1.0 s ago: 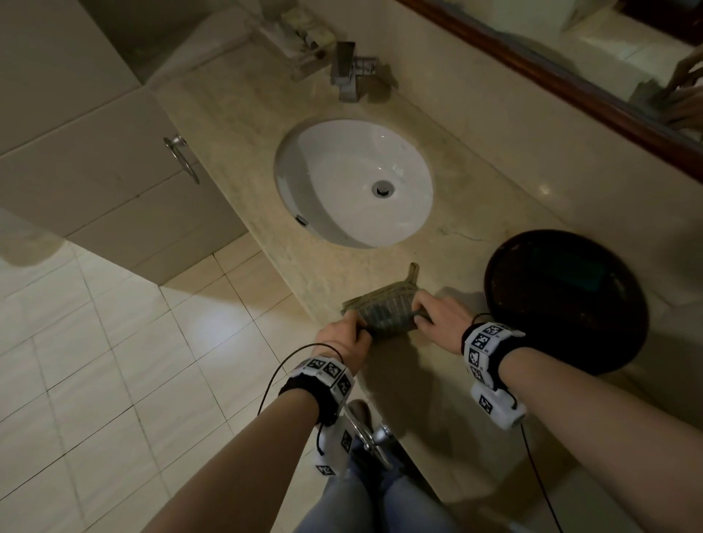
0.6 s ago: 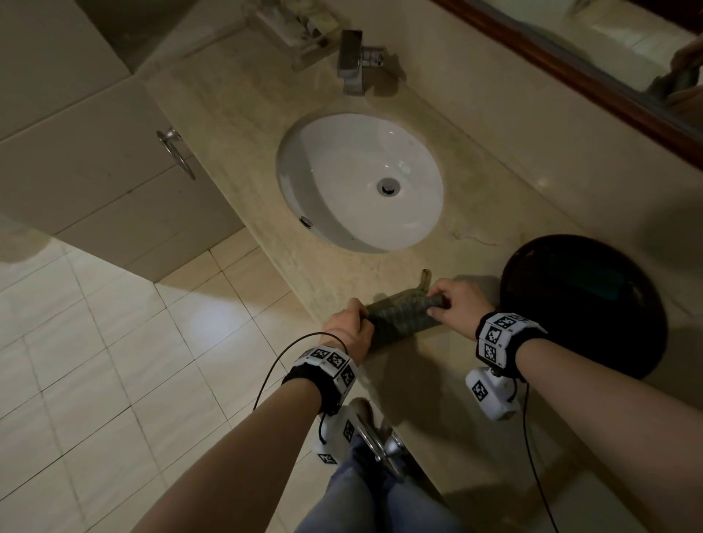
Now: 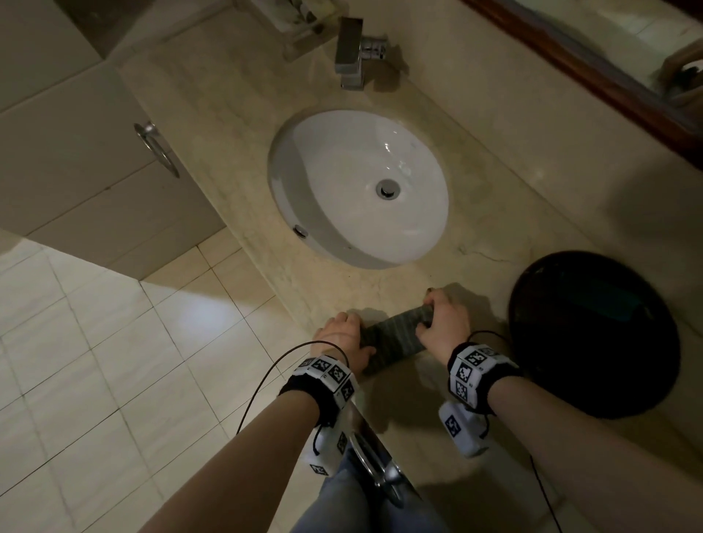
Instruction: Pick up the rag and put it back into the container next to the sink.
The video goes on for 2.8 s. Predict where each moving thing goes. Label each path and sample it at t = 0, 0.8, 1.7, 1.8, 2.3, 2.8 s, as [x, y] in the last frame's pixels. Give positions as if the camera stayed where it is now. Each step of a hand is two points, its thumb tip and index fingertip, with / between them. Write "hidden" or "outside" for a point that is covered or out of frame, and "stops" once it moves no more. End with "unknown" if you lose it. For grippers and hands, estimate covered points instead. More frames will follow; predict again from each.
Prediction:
dark green rag: [395, 336] [449, 341] [554, 381] [561, 388] [580, 366] [573, 362]
left hand: [372, 344]/[360, 322] [428, 333]/[426, 320] [527, 340]/[536, 333] [531, 348]/[542, 342] [542, 341]/[544, 334] [535, 340]/[545, 331]
right hand: [421, 324]/[426, 304] [475, 338]/[471, 339] [601, 415]/[626, 403] [611, 421]/[636, 411] [637, 387]/[655, 378] [629, 382]/[643, 372]

